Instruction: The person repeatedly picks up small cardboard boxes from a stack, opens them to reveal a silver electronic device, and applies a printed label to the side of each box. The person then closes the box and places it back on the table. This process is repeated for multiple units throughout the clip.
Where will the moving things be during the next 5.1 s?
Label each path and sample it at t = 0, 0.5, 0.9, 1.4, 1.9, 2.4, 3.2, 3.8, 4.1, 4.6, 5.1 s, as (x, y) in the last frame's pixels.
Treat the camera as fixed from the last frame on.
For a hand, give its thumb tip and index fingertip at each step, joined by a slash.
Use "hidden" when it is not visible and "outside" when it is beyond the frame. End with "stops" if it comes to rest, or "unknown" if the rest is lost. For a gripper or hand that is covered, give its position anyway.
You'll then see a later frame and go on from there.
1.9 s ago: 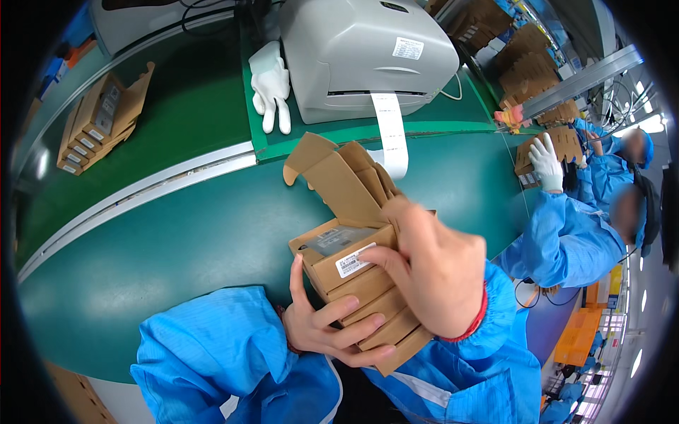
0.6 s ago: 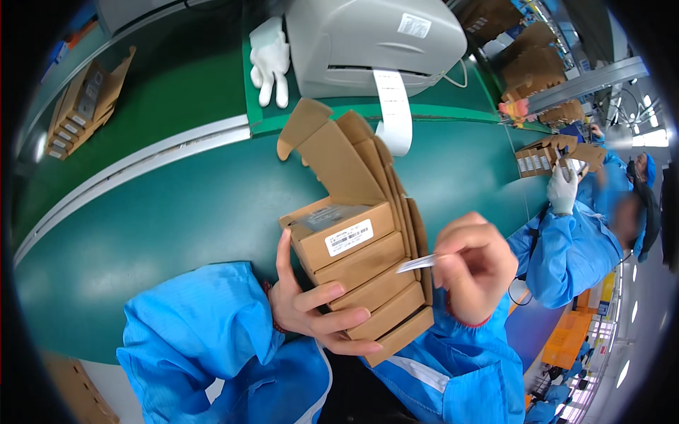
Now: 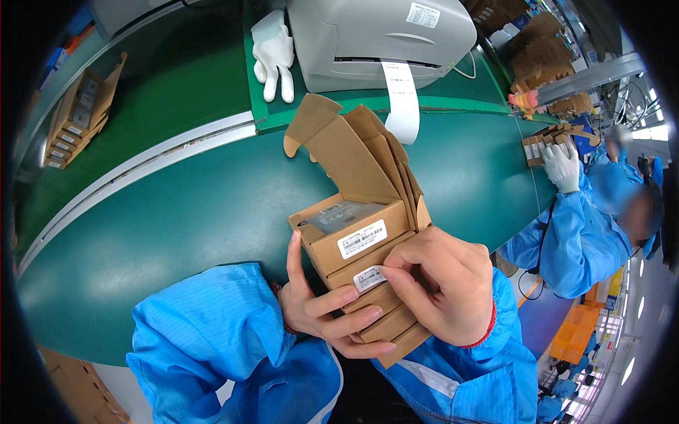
stack of open cardboard boxes: (366, 267) (370, 265) (376, 264) (369, 250) (384, 249) (384, 249) (369, 244) (369, 243) (370, 243) (382, 245) (381, 246)
white label backing strip: (402, 100) (402, 100) (402, 100) (403, 103) (433, 100) (433, 100) (403, 98) (413, 94) (418, 107) stops
white barcode label: (372, 277) (380, 270) (377, 264) (367, 248) (380, 241) (384, 243) (364, 237) (354, 232) (358, 238) (380, 237) (374, 238)
white barcode label: hidden hidden hidden (404, 111) (480, 148) (410, 276) (380, 259) (367, 257) (375, 261) (396, 264) (391, 264)
white barcode label: hidden hidden hidden hidden hidden hidden (402, 92) (412, 88) (459, 181) (412, 302) (408, 297)
left hand: (380, 333)/(394, 341) (381, 326)/(396, 340) (382, 326)/(398, 336) (374, 306)/(389, 318) (383, 305)/(401, 321) (387, 306)/(407, 322) (371, 315)/(385, 303) (366, 311)/(372, 298) (367, 307)/(380, 311) (383, 305)/(400, 326) (380, 300)/(393, 319)
right hand: (393, 269)/(403, 263) (388, 272)/(413, 261) (479, 164)/(496, 142) (413, 114)/(415, 106) (492, 160)/(499, 154) (425, 267)/(436, 259) (412, 105)/(410, 84) (426, 102)/(431, 97) (473, 184)/(477, 177) (427, 297)/(437, 288) (413, 298)/(433, 271)

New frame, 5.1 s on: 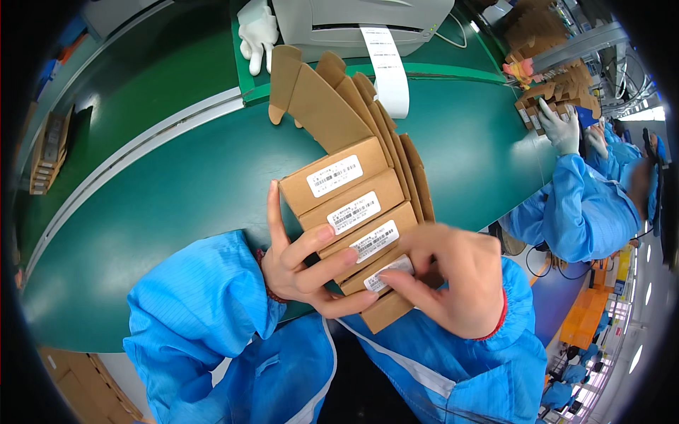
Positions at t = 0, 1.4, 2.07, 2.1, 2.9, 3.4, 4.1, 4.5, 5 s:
stack of open cardboard boxes: (361, 220) (369, 207) (386, 207) (385, 208) (408, 228) (412, 223) (411, 214) (419, 210) (417, 198)
white barcode label: (353, 213) (356, 190) (368, 186) (368, 187) (405, 213) (404, 214) (416, 212) (434, 214) (428, 216)
white barcode label: (373, 241) (383, 221) (394, 222) (394, 223) (426, 253) (425, 250) (435, 246) (450, 247) (448, 247)
white barcode label: (388, 275) (402, 258) (415, 262) (414, 263) (434, 291) (437, 287) hidden hidden (456, 268)
white barcode label: hidden (435, 298) (440, 290) (439, 291) (446, 301) (451, 309) hidden hidden (465, 283)
left hand: (366, 280)/(376, 301) (384, 269)/(393, 283) (393, 282)/(401, 289) (393, 282)/(402, 289) (396, 299)/(419, 301) (398, 295)/(414, 296) (399, 282)/(411, 281) (408, 280)/(417, 277) (410, 289)/(422, 285)
right hand: (396, 276)/(415, 244) (450, 284)/(460, 274) (479, 248)/(493, 225) (480, 251)/(492, 231) (465, 322)/(476, 316) (501, 309)/(464, 238) (494, 306)/(467, 284) (500, 322)/(478, 299) (501, 290)/(516, 214)

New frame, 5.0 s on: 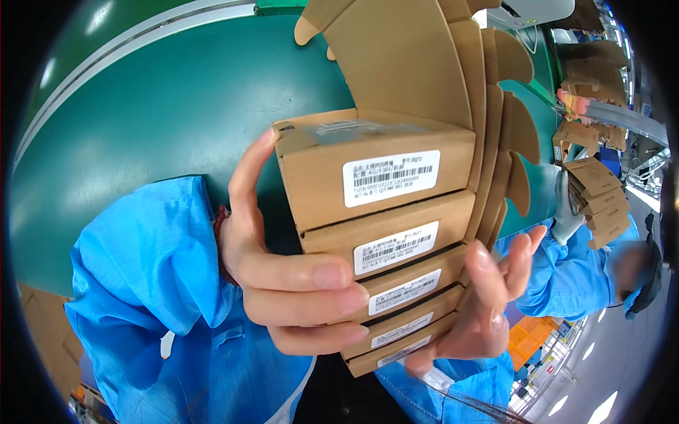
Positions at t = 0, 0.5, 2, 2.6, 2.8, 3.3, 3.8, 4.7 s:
stack of open cardboard boxes: (387, 228) (388, 219) (172, 266) (93, 33) hidden hidden hidden hidden
white barcode label: (396, 247) (409, 247) (239, 192) hidden outside outside outside hidden
white barcode label: (404, 293) hidden (293, 234) (96, 29) outside outside outside hidden
white barcode label: (401, 330) hidden (338, 278) (104, 62) (113, 11) (111, 7) outside hidden
white barcode label: (403, 351) hidden (375, 303) (126, 71) (107, 42) (98, 27) (105, 8) hidden
left hand: (348, 321)/(358, 331) (346, 311)/(358, 312) (289, 279)/(283, 295) (158, 137)/(67, 181) unknown
right hand: (437, 372)/(492, 312) (431, 380)/(435, 341) (180, 66)/(164, 54) unknown

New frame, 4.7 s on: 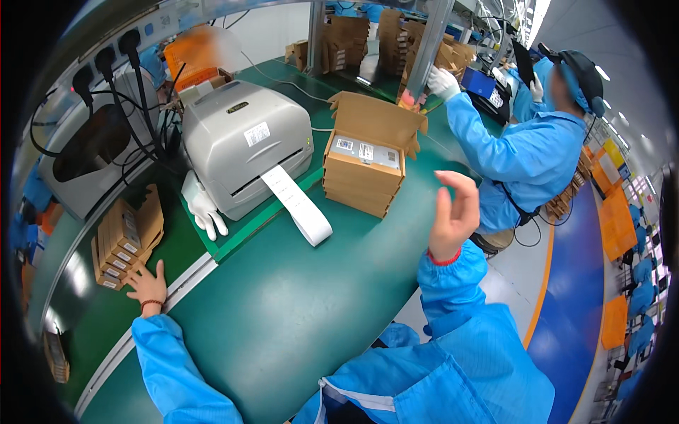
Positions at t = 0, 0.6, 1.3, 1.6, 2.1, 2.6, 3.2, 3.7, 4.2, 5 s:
stack of open cardboard boxes: (366, 167) (357, 177) (368, 203) (388, 247) (382, 239) (377, 240) (323, 283) (297, 294) (296, 309) (290, 291)
white label backing strip: (297, 204) (297, 204) (297, 204) (297, 204) (297, 204) (297, 204) (297, 204) (297, 204) (285, 192) (273, 187)
white barcode label: hidden hidden hidden hidden hidden hidden hidden hidden (301, 203) (282, 243)
left hand: (159, 263)/(137, 263) (184, 276)/(156, 253) (396, 285)/(380, 236) (391, 320)/(398, 294) (345, 332)/(347, 298) (355, 327)/(377, 313) (355, 329)/(366, 313) (326, 340)/(316, 326) (319, 338)/(313, 338) (325, 334)/(321, 324)
right hand: (442, 190)/(444, 175) (397, 173)/(393, 167) (413, 216)/(413, 204) (440, 257)/(436, 242) (426, 248)/(421, 229) (418, 218)/(410, 206) (354, 237)/(340, 236) (284, 166)/(282, 158) (306, 196)/(305, 191) (329, 185)/(329, 182)

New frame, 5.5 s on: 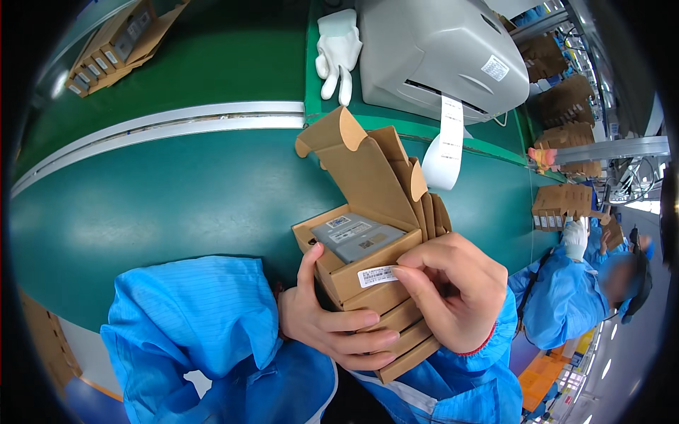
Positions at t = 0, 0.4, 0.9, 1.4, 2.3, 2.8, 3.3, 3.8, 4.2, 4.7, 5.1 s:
stack of open cardboard boxes: (377, 284) (374, 281) (373, 275) (364, 272) (371, 263) (373, 261) (371, 260) (386, 262) (388, 260) (391, 257) (396, 256)
white label backing strip: (449, 141) (449, 141) (449, 141) (447, 137) (449, 142) (449, 142) (449, 142) (463, 140) stops
white barcode label: (379, 276) (379, 266) (364, 251) (346, 247) (367, 240) (364, 236) (356, 233) (368, 227) (373, 222) (378, 221) (379, 220)
white barcode label: hidden hidden hidden (443, 149) (383, 275) (386, 261) (367, 261) (379, 257) (383, 252) (388, 250) (388, 249)
white barcode label: hidden hidden hidden hidden hidden hidden hidden (458, 144) (433, 285) (414, 280) (403, 276)
left hand: (372, 347)/(389, 348) (369, 340)/(386, 344) (368, 331)/(384, 334) (359, 322)/(372, 329) (371, 317)/(386, 327) (373, 312)/(387, 321) (369, 309)/(382, 316) (382, 308)/(397, 317) (386, 298)/(400, 320) (390, 296)/(406, 316) (392, 297)/(408, 310)
right hand: (404, 272)/(413, 264) (396, 261)/(408, 244) (495, 142)/(501, 128) (452, 152)/(457, 147) (405, 272)/(415, 267) (416, 251)/(427, 241) (460, 144)/(464, 131) (469, 146)/(472, 145) (448, 280)/(458, 268) (430, 276)/(442, 271) (479, 202)/(504, 187)

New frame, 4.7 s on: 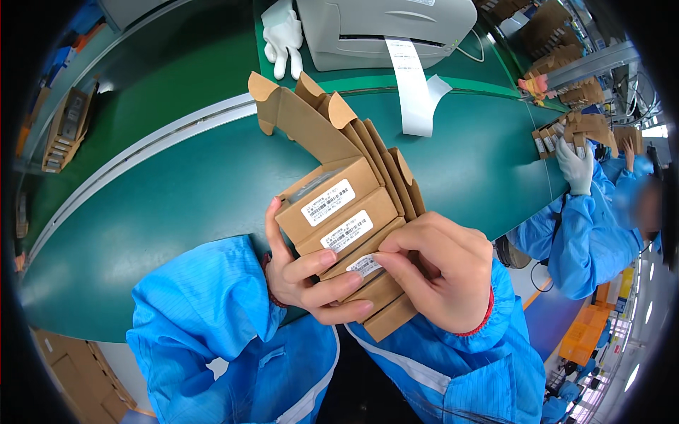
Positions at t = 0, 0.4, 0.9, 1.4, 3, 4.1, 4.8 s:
stack of open cardboard boxes: (352, 238) (359, 236) (352, 229) (365, 229) (346, 226) (348, 235) (369, 211)
white label backing strip: (412, 87) (412, 87) (409, 88) (424, 94) (393, 88) (425, 104) (425, 104)
white barcode label: (328, 202) (330, 200) (326, 193) (335, 189) (302, 186) (316, 192) (334, 162)
white barcode label: (347, 231) (348, 229) (343, 221) (354, 220) (319, 213) (337, 226) (354, 198)
white barcode label: (366, 265) (371, 256) (364, 247) (378, 247) (342, 240) (363, 257) (382, 231)
white barcode label: hidden hidden (411, 90) (417, 263) (365, 268) (384, 288) (405, 264)
white barcode label: hidden hidden hidden hidden (389, 67) (400, 326) (424, 287)
left hand: (365, 278)/(372, 304) (368, 279)/(374, 296) (359, 284)/(367, 286) (374, 274)/(379, 292) (341, 286)/(341, 283) (365, 284)/(360, 306) (375, 274)/(381, 285)
right hand: (389, 257)/(398, 250) (444, 152)/(474, 126) (423, 88)/(423, 84) (436, 244)/(441, 238) (403, 75)/(403, 67) (413, 319)/(420, 306) (446, 259)/(462, 232)

